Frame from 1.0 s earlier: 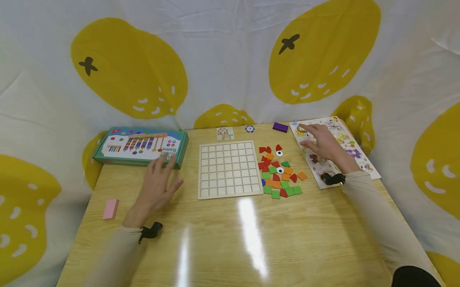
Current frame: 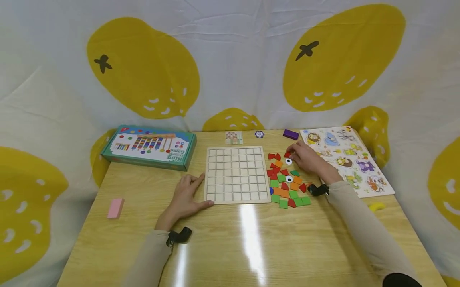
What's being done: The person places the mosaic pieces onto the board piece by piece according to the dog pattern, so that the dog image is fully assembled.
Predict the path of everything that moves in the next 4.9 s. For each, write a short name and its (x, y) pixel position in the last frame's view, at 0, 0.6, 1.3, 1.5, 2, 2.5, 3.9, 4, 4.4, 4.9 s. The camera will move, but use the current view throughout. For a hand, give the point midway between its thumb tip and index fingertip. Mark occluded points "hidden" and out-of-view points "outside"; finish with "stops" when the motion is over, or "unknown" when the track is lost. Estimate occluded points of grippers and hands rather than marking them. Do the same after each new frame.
red quarter-circle tile: (287, 155) (250, 145) (220, 152) stops
orange square tile: (278, 163) (278, 163) (278, 163) (278, 163) (278, 163) (279, 163) (227, 152) stops
right hand: (289, 154) (251, 145) (220, 152) (220, 151) (275, 155) (280, 163) (226, 152) (227, 152) (261, 145) (277, 157)

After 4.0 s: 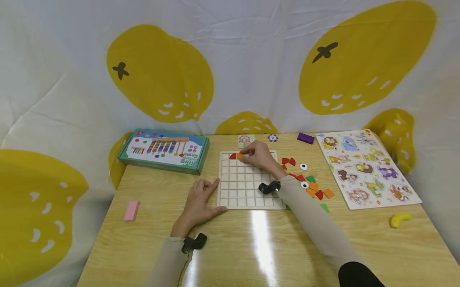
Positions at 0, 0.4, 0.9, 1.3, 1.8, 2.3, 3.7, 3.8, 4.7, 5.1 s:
red quarter-circle tile: (292, 162) (292, 162) (292, 161) (287, 150) (254, 150) (248, 155) stops
red quarter-circle tile: (285, 161) (285, 161) (285, 161) (285, 161) (285, 161) (285, 161) (287, 159) (287, 156) (228, 160) (225, 162)
right hand: (240, 156) (274, 149) (291, 161) (285, 150) (251, 151) (245, 156) (288, 159) (287, 155) (226, 160) (222, 163)

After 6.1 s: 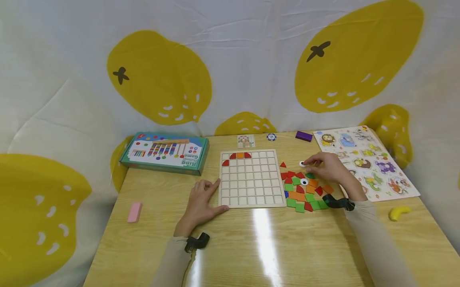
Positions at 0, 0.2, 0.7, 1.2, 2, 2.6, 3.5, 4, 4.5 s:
green square tile: (296, 181) (296, 181) (295, 181) (263, 160) (227, 170) stops
red quarter-circle tile: (291, 174) (291, 174) (291, 174) (291, 174) (291, 174) (291, 174) (291, 173) (291, 171) (246, 167)
right hand: (305, 167) (303, 175) (297, 181) (264, 161) (226, 171) (224, 170) (292, 175) (293, 172) (246, 166)

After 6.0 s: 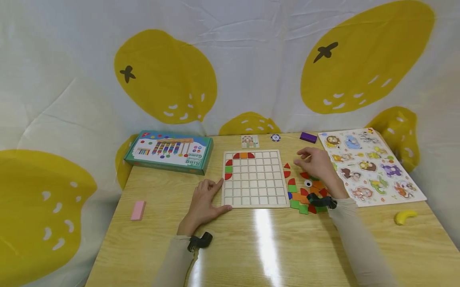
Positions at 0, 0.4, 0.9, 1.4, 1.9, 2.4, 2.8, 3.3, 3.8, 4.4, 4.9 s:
round white eye tile: hidden (307, 164) (288, 152) (256, 153) (237, 161) stops
round white eye tile: (308, 183) (308, 183) (308, 183) (308, 183) (308, 183) (308, 183) (308, 183) (308, 183) (302, 177) (257, 155) (251, 161)
right hand: (296, 159) (306, 165) (286, 152) (255, 154) (237, 161) (235, 161) (243, 160) (306, 182) (301, 174) (258, 156) (251, 159)

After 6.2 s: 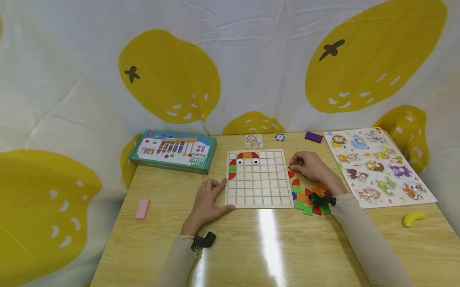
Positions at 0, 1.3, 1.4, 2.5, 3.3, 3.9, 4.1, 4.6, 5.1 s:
red triangle tile: (290, 167) (248, 160) stops
red quarter-circle tile: (291, 174) (291, 174) (291, 174) (291, 173) (283, 162) (257, 167) stops
right hand: (291, 166) (244, 161) (244, 162) (291, 173) (280, 162) (255, 166) (255, 166) (257, 167) (310, 174)

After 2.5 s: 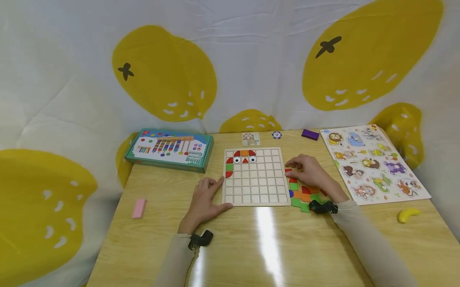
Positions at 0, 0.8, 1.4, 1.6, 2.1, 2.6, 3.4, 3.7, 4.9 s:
red quarter-circle tile: (288, 171) (279, 160) (254, 165) stops
red quarter-circle tile: (306, 173) (306, 173) (306, 173) (306, 173) (306, 173) (305, 172) (266, 167) (253, 172) (253, 173)
right hand: (288, 171) (277, 160) (252, 165) (252, 165) (254, 165) (306, 171) (268, 166) (254, 171) (294, 178)

